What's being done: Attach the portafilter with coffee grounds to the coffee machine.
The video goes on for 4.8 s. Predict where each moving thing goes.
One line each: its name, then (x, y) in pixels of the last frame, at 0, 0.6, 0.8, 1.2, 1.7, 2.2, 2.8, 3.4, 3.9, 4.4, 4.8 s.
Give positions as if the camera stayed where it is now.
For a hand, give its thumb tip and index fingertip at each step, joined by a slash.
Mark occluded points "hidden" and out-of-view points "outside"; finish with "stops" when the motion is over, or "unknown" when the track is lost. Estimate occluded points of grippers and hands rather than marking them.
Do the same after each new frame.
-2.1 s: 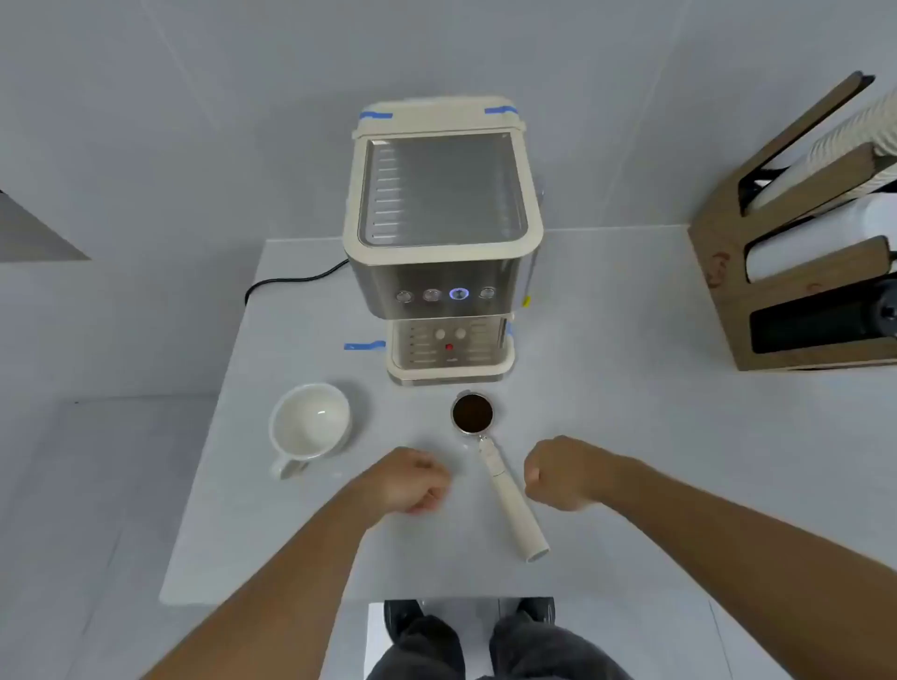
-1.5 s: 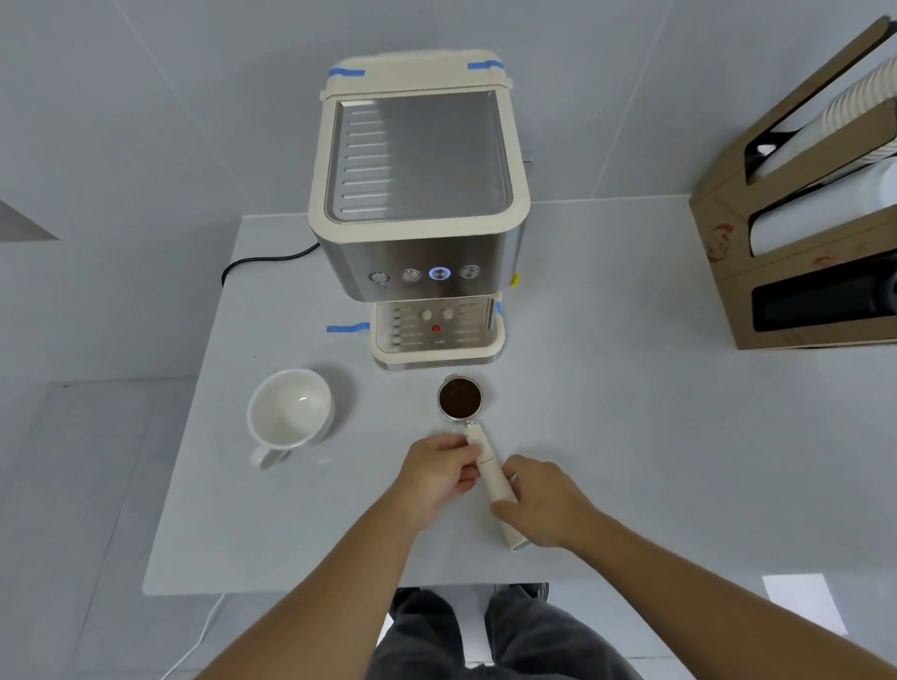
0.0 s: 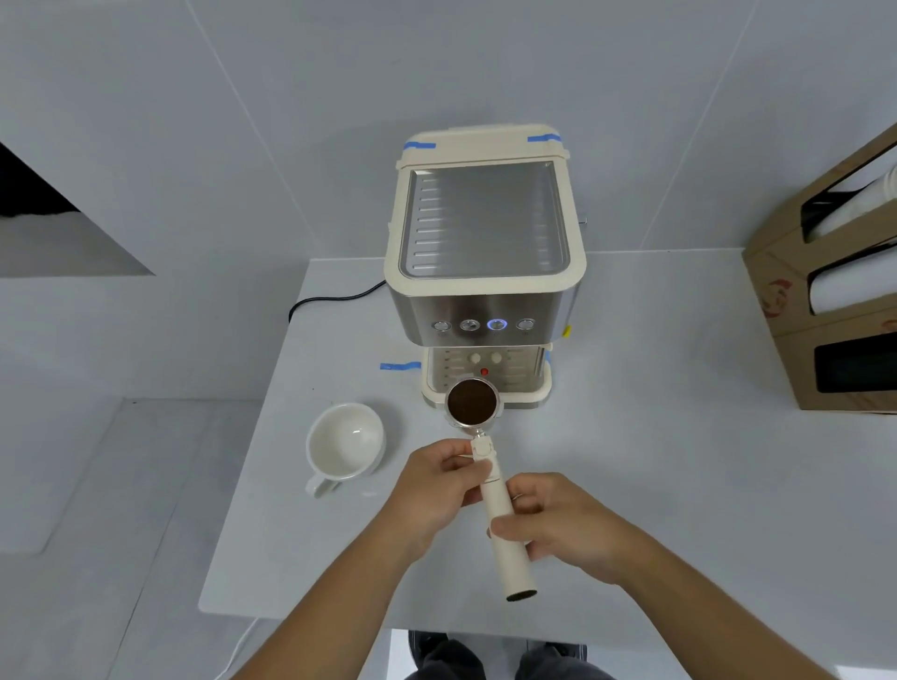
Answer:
portafilter with cream handle: (493, 489) (487, 472) (489, 453) (483, 424) (488, 387) (468, 375) (434, 368) (418, 362) (400, 346) (399, 336) (394, 334)
left hand: (488, 467)/(489, 452) (454, 373)/(460, 346) (465, 266)/(470, 234) (513, 241)/(516, 204) (512, 247)/(523, 197) (514, 244)/(522, 198) stops
right hand: (492, 529)/(484, 511) (480, 508)/(477, 496) (479, 487)/(475, 476) (469, 450)/(467, 438) (475, 410)/(469, 395) (449, 395)/(447, 378) (409, 376)/(414, 363) (388, 365)/(405, 352) (379, 337)/(401, 324) (378, 328)/(399, 317) (382, 316)/(400, 312)

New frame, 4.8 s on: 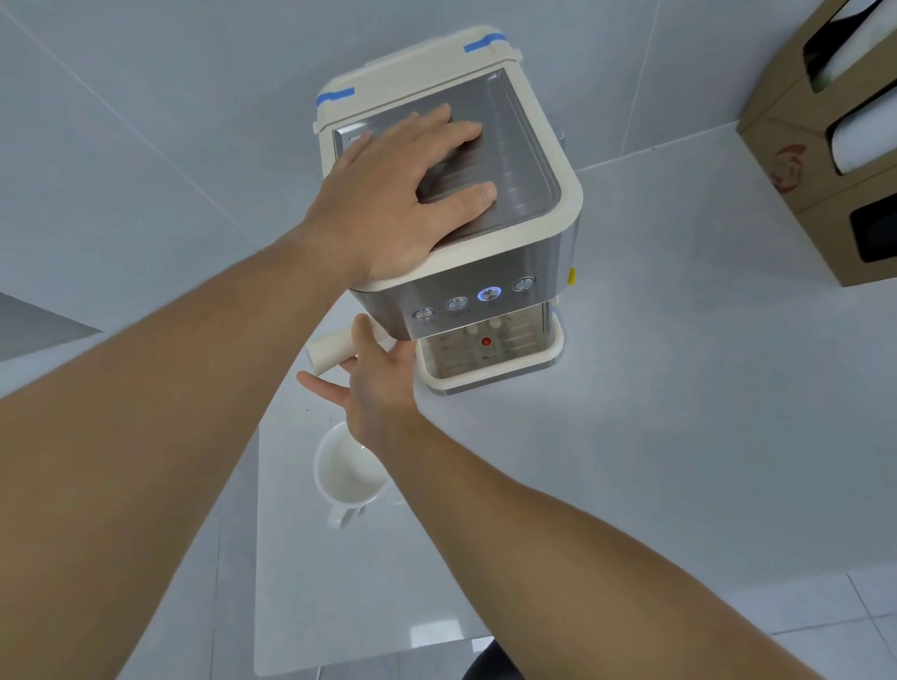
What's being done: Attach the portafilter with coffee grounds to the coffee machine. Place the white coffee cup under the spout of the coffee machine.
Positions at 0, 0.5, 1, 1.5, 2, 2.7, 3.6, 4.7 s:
portafilter with cream handle: (373, 331) (373, 332) (416, 354) (452, 359) (475, 359) (492, 355) stops
left hand: (487, 183)/(477, 121) (488, 180)/(480, 123) (487, 181)/(480, 121) (501, 176)/(484, 121) (506, 182)/(484, 113) (510, 188)/(482, 116) (470, 201)/(444, 203) (301, 498)/(311, 496)
right hand: (352, 316)/(372, 304) (336, 332)/(363, 310) (375, 378)/(391, 349) (422, 395)/(424, 373) (441, 395)/(442, 381) (480, 405)/(475, 389) (510, 406)/(485, 391) (429, 486)/(425, 483)

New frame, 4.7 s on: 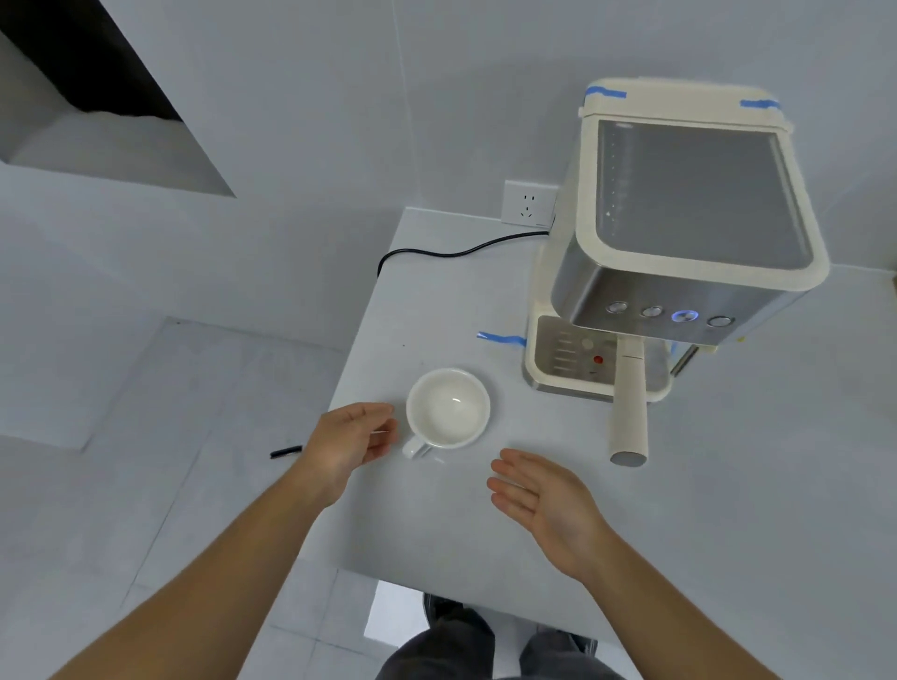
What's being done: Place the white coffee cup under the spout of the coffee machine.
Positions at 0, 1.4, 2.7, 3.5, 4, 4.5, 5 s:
white coffee cup: (448, 408) (499, 399) (608, 357) (609, 345) stops
left hand: (388, 416)/(395, 419) (463, 398)/(477, 392) (564, 349)/(576, 359) (573, 343)/(572, 352) (562, 351)/(560, 346) (566, 346)/(570, 340) (556, 361)/(562, 364)
right hand: (509, 459)/(499, 455) (534, 425)/(524, 405) (651, 387)/(627, 375) (650, 379)/(635, 367) (653, 364)/(636, 352) (652, 363)/(634, 354) (656, 371)/(637, 362)

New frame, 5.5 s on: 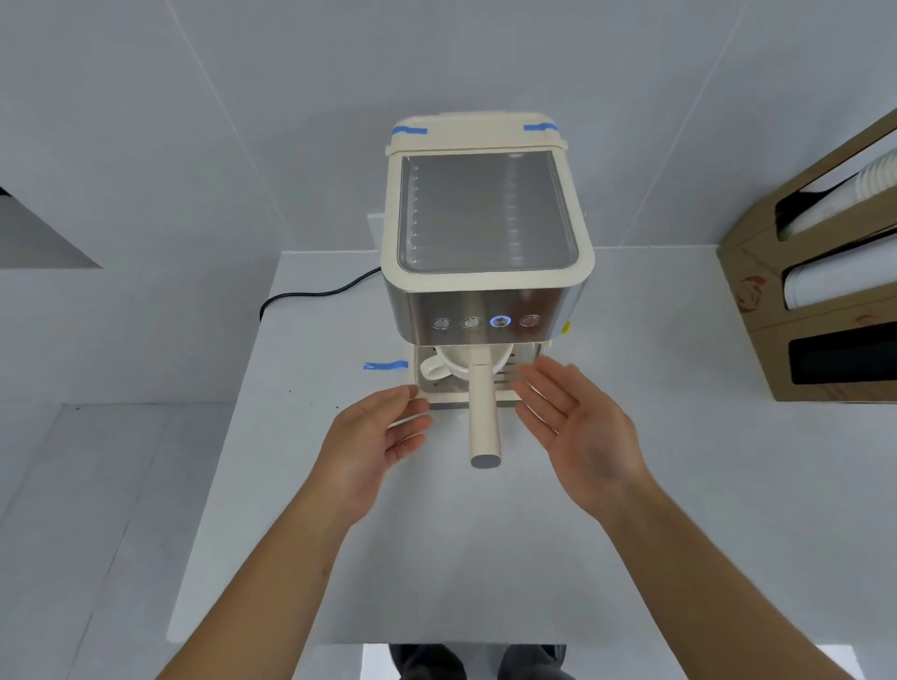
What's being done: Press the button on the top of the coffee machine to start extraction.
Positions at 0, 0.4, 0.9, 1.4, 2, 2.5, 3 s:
left hand: (404, 394)/(419, 392) (377, 314)/(396, 302) (428, 268)/(418, 262) (457, 251)/(450, 204) (454, 255)/(446, 204) (454, 257)/(445, 204) (457, 261)/(448, 243)
right hand: (561, 374)/(536, 363) (590, 295)/(571, 270) (517, 312)/(508, 253) (499, 324)/(498, 257) (498, 308)/(498, 253) (504, 295)/(497, 259) (517, 279)/(510, 269)

